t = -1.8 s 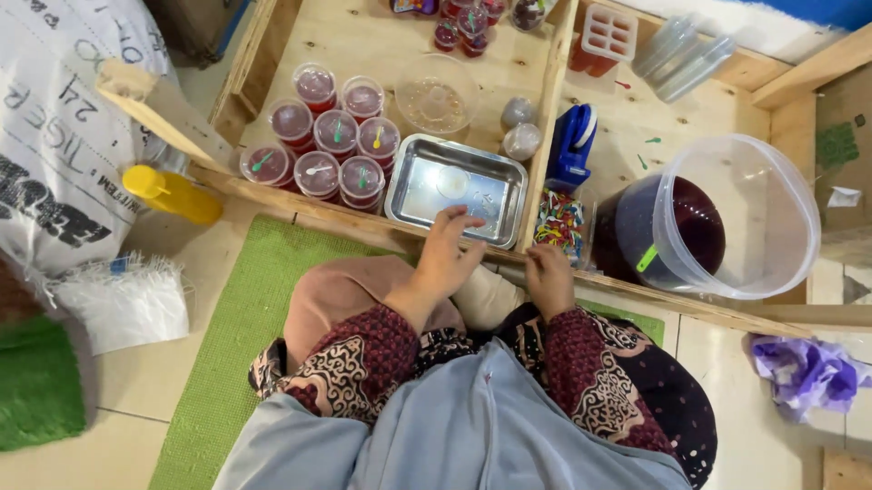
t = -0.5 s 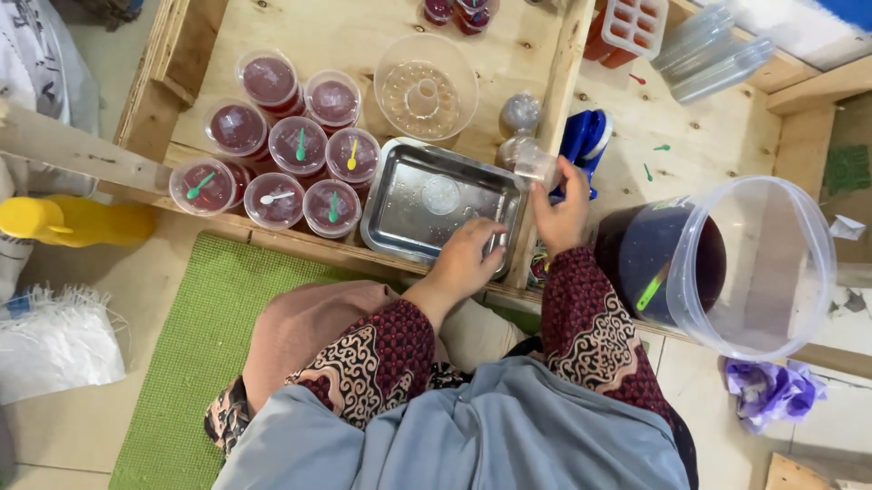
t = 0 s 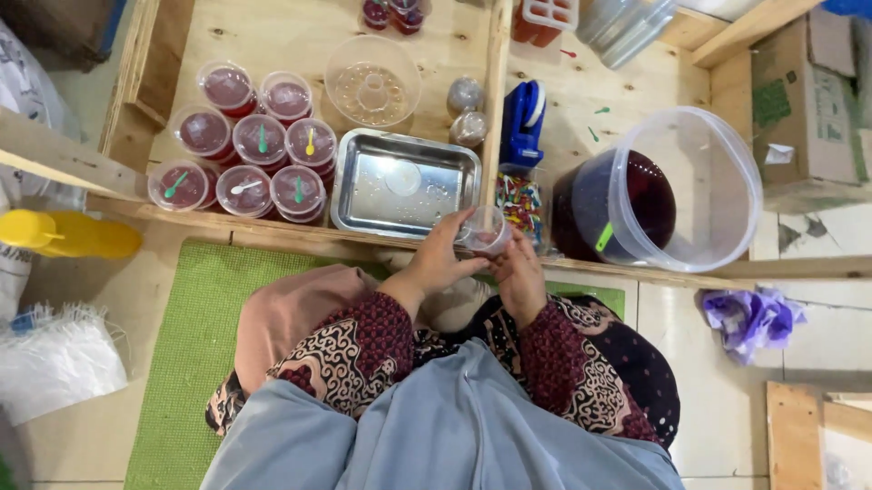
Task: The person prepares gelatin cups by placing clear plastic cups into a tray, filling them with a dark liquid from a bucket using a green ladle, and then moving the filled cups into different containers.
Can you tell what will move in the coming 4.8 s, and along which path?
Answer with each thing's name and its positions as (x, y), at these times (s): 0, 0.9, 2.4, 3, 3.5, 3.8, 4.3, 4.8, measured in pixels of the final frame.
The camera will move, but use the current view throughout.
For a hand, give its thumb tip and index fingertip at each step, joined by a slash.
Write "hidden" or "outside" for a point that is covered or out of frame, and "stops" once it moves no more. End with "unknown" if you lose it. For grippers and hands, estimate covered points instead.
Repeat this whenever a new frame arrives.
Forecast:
small clear plastic cup: (485, 231) (514, 253) (504, 252) (504, 245) (664, 250) (793, 212) (794, 189) (805, 194)
green plastic ladle: (605, 237) (602, 210) (654, 145) (680, 174) (758, 183) (841, 201) outside outside
left hand: (487, 265)/(474, 207) (488, 293)/(479, 232) (478, 273)/(471, 220) (475, 267)/(465, 211) (589, 268)/(587, 198) (684, 217)/(700, 153) (710, 193)/(703, 136) (708, 199)/(716, 140)
right hand: (513, 241)/(509, 225) (624, 212)/(615, 199) (687, 181)/(689, 162) (722, 192)/(721, 185) (812, 223)/(798, 215) outside outside outside

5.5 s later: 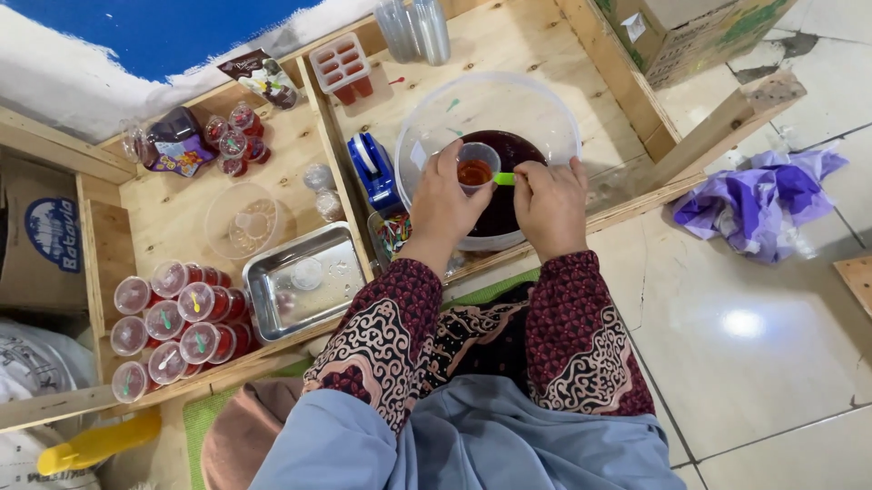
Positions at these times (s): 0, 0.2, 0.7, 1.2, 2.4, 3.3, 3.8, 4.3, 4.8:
green plastic ladle: (501, 178) (503, 179) (534, 140) (524, 140) (519, 145) (500, 195) (505, 188) (534, 160) (545, 147)
right hand: (518, 175)/(520, 172) (527, 164)/(528, 160) (591, 164)/(590, 160) (592, 184)/(591, 177) (570, 189)/(569, 184) (516, 181)/(519, 178) (534, 170)/(537, 168) (584, 165)/(587, 166) (609, 179)/(616, 177)

